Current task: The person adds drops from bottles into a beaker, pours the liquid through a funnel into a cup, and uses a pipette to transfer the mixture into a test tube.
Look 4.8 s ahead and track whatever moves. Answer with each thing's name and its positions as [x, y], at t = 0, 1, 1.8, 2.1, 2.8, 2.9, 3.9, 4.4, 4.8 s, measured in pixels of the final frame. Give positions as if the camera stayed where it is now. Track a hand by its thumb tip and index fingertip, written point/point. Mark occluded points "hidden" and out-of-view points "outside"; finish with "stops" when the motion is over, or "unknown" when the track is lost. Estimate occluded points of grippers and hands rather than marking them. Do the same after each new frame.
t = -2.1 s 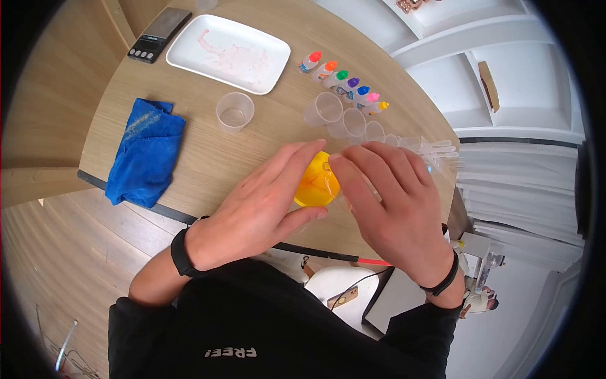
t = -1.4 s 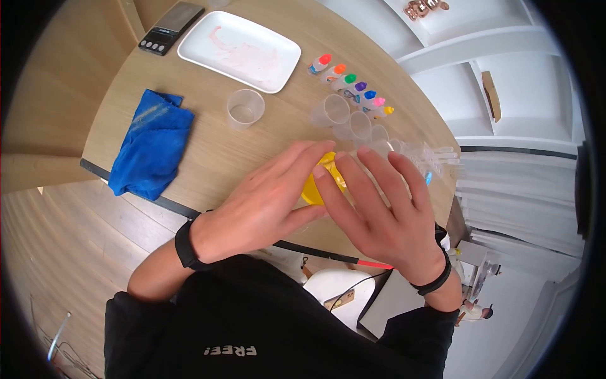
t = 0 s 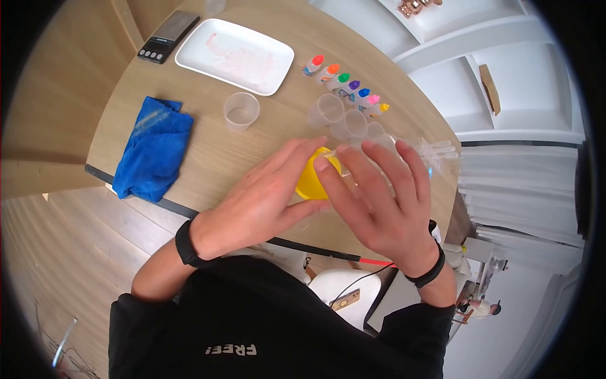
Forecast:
clear beaker: [345, 174] [366, 183] [370, 124] [328, 104] [383, 106] [387, 110] [320, 253] [269, 249] [233, 145]
translucent plastic cup: [241, 111] [241, 111] [241, 111] [241, 111] [299, 102] [301, 100] stops
left hand: [320, 204]/[326, 141] [282, 196]/[287, 116] [277, 191]/[295, 148] [236, 139]/[248, 90] [283, 112]/[308, 83] [286, 111]/[310, 82] [285, 280]/[310, 235] [259, 255]/[279, 213] [235, 164]/[241, 115]
right hand: [349, 183]/[323, 163] [354, 195]/[377, 158] [364, 150]/[381, 98] [325, 124]/[320, 76] [384, 124]/[402, 80] [390, 132]/[409, 89] [306, 270]/[341, 216] [275, 271]/[298, 221] [328, 222]/[365, 180]

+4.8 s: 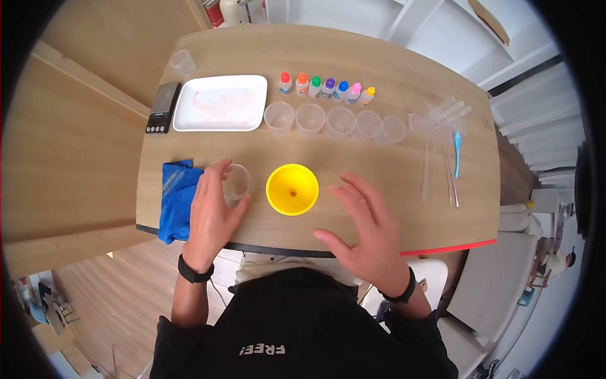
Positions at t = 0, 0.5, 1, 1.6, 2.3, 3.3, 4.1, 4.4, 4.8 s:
yellow funnel: [292, 189] [292, 189] [337, 189] [328, 195] [329, 203] [234, 109] [237, 100] stops
clear beaker: [234, 183] [241, 170] stops
conical flask with orange liquid: hidden hidden [313, 195] [337, 195] [336, 195] stops
clear test tube: hidden hidden hidden hidden hidden hidden hidden [472, 124] [522, 145]
left hand: [242, 198]/[228, 159] [245, 196]/[227, 141] [310, 237]/[310, 165] [322, 218]/[337, 162] [321, 226]/[336, 170] [233, 125]/[224, 89] [279, 233]/[273, 190] [282, 237]/[278, 198] [287, 234]/[288, 196]
right hand: [319, 230]/[335, 183] [292, 210]/[307, 140] [331, 203]/[354, 143] [332, 209]/[362, 152] [333, 210]/[357, 157] [409, 212]/[424, 192] [479, 122]/[484, 104] [481, 120]/[482, 112] [541, 150]/[542, 149]

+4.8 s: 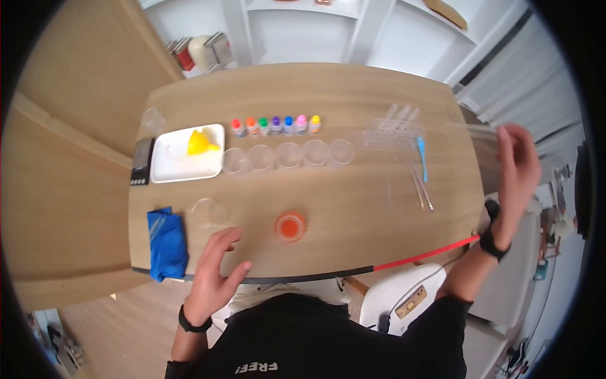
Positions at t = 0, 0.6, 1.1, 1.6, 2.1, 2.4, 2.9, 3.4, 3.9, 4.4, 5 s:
clear test tube: [478, 131] [284, 292] [232, 256] [241, 260] [229, 253] [237, 248] [239, 236] [247, 237] [250, 234] [253, 230] [246, 228]
left hand: [248, 264]/[241, 232] [281, 304]/[285, 282] [238, 265]/[235, 249] [248, 268]/[244, 248] [238, 260]/[235, 243] [243, 259]/[239, 247] [246, 245]/[244, 231] [253, 246]/[250, 235] [257, 241]/[254, 228] [260, 240]/[257, 225] [253, 237]/[250, 221]
right hand: [501, 129]/[502, 128] [286, 301]/[290, 287] [273, 177]/[268, 151] [205, 146]/[199, 138] [195, 154]/[194, 154] [197, 154]/[194, 146] [413, 199]/[416, 195] [399, 183]/[405, 182] [384, 198]/[386, 184] [386, 201]/[387, 200] [400, 187]/[404, 182]

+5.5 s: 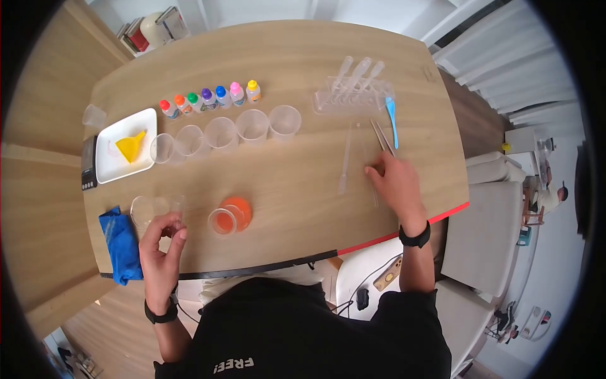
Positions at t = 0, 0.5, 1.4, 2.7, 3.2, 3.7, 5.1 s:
clear test tube: [177, 213] [185, 229] [179, 228] [210, 195] stops
glass stirring rod: [366, 163] [365, 167] [297, 227] [220, 226] [216, 232] [219, 223] [215, 231]
left hand: [184, 231]/[179, 217] [192, 243]/[186, 226] [183, 245]/[177, 228] [225, 237]/[218, 210] [223, 235]/[217, 212] [222, 234]/[214, 217] [227, 234]/[223, 210]
right hand: [367, 169]/[377, 166] [362, 146]/[366, 148] [347, 229]/[360, 208] [218, 224]/[217, 218] [217, 232]/[216, 228] [218, 222]/[217, 220] [208, 228]/[209, 223]

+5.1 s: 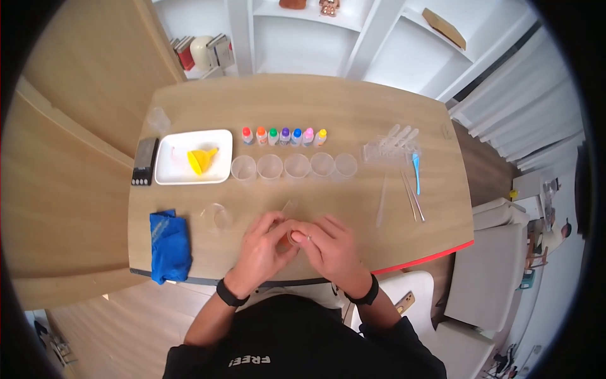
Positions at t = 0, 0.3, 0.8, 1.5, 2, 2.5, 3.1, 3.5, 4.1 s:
conical flask with orange liquid: [287, 239] [293, 237] stops
right hand: [298, 234]/[300, 230] [302, 235]/[303, 233] [305, 234]/[306, 232] [303, 235]/[305, 233] [305, 231]/[306, 231] [304, 232]/[304, 233] [311, 230]/[312, 231] [307, 228]/[307, 232] [305, 230]/[307, 231]

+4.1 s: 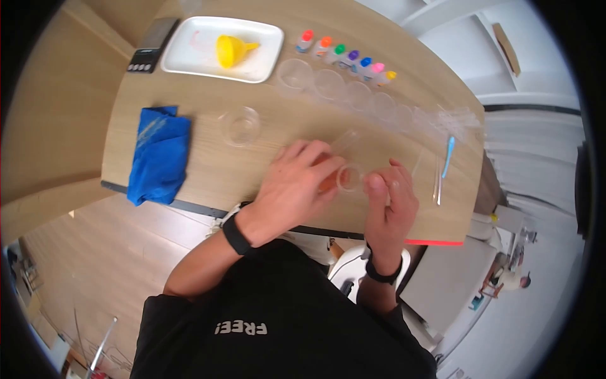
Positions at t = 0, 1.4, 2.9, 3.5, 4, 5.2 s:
clear test tube: [341, 144] [341, 144] [339, 145] [337, 143] [337, 142] [304, 145]
glass stirring rod: [364, 181] [370, 191] [388, 202] [453, 193] [428, 183] hidden
clear plastic pipette: [417, 165] [417, 165] [417, 165] [417, 165] [417, 165] [442, 213]
left hand: [329, 188]/[341, 163] [330, 187]/[341, 165] [328, 187]/[342, 163] [328, 187]/[346, 164] [328, 189]/[344, 164] [307, 190]/[325, 159]
right hand: [365, 176]/[365, 178] [407, 199]/[396, 199] [407, 222]/[395, 197] [496, 215]/[480, 205] [431, 154]/[434, 168] [424, 226]/[430, 216]

